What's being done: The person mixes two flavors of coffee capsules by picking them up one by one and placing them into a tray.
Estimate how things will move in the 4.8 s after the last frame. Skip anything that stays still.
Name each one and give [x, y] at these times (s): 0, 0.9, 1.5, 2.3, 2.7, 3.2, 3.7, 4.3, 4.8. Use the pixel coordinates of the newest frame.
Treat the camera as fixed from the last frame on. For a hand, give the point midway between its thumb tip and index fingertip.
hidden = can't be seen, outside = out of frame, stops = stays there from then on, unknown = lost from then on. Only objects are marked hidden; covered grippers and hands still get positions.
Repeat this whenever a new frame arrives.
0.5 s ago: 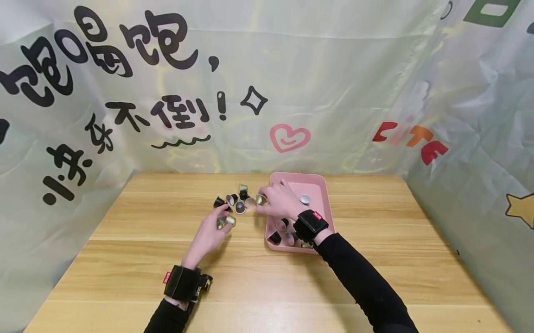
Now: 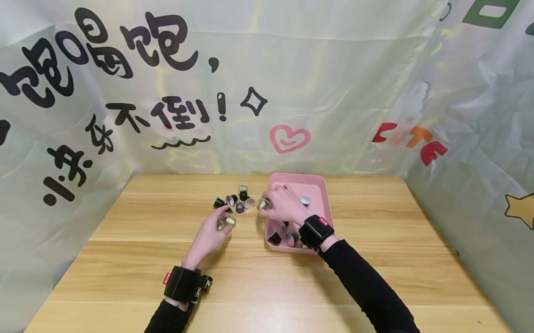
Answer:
green coffee capsule: [264, 204] [289, 209] [303, 212] [298, 215] stops
green coffee capsule: [230, 221] [230, 221] [230, 221] [230, 221] [230, 221] [230, 221] [231, 223] [235, 227] [234, 233]
left hand: [233, 217] [232, 217] [231, 216] [230, 216] [231, 217] [232, 219] [236, 224] [239, 230] [240, 236]
right hand: [268, 209] [293, 215] [307, 218] [308, 212] [308, 216] [306, 219] stops

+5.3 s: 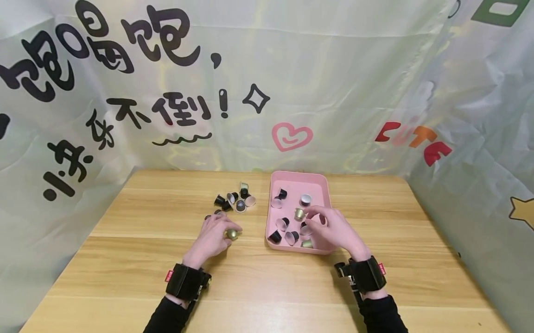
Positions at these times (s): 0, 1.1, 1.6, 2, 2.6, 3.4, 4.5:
green coffee capsule: [232, 234] [236, 229] [237, 223] [236, 221] [236, 220] [257, 219] [295, 203]
left hand: [238, 239] [244, 234] [246, 228] [246, 224] [248, 225] [267, 223] [259, 215]

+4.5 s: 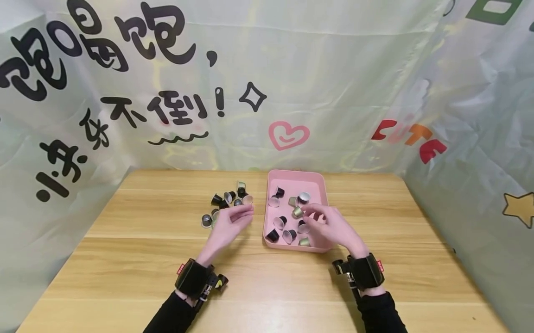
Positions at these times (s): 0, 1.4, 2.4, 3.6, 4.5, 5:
black coffee capsule: [248, 200] [248, 200] [248, 200] [249, 203] [260, 194] [280, 184]
left hand: [256, 214] [231, 206] [222, 200] [223, 202] stops
right hand: [306, 217] [274, 200] [252, 200] [255, 203] [262, 196] [282, 185]

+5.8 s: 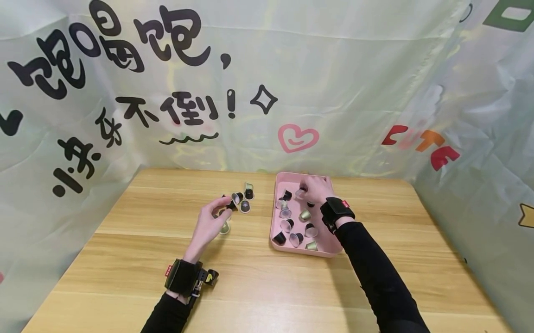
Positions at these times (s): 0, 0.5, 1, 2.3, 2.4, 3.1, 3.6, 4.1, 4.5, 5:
green coffee capsule: [224, 228] [224, 228] [224, 228] [224, 225] [224, 226] [225, 229] [226, 231] [233, 227] [246, 219] [262, 216]
right hand: [305, 194] [306, 197] [304, 193] [325, 205] [328, 207] [332, 208] stops

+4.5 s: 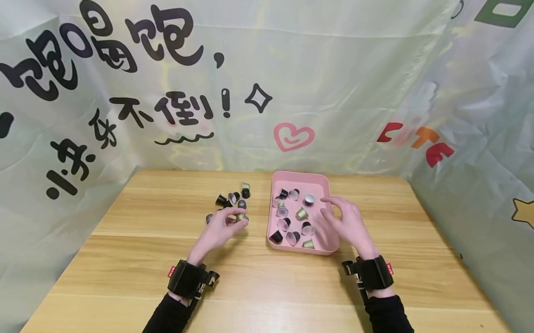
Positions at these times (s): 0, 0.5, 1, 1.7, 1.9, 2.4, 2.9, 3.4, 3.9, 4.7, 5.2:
green coffee capsule: [242, 218] [257, 215] [269, 217] [275, 218] [275, 219] [277, 220] [279, 222] [280, 225] [290, 229] stops
left hand: [251, 219] [267, 217] [279, 219] [284, 221] [284, 221] [286, 222] [289, 226] [288, 227] [289, 227] [260, 219] [252, 213]

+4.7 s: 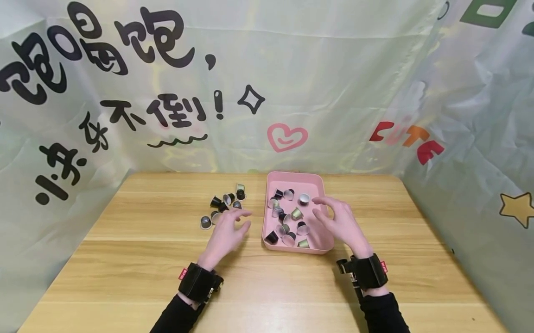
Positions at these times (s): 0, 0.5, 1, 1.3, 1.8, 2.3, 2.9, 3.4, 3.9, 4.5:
black coffee capsule: [237, 205] [237, 205] [239, 209] [240, 211] [240, 219] [242, 219] [258, 207] [272, 205] [276, 204] [283, 208]
left hand: [255, 220] [247, 214] [247, 214] [247, 215] [247, 220] [251, 221] [266, 207] [282, 208] stops

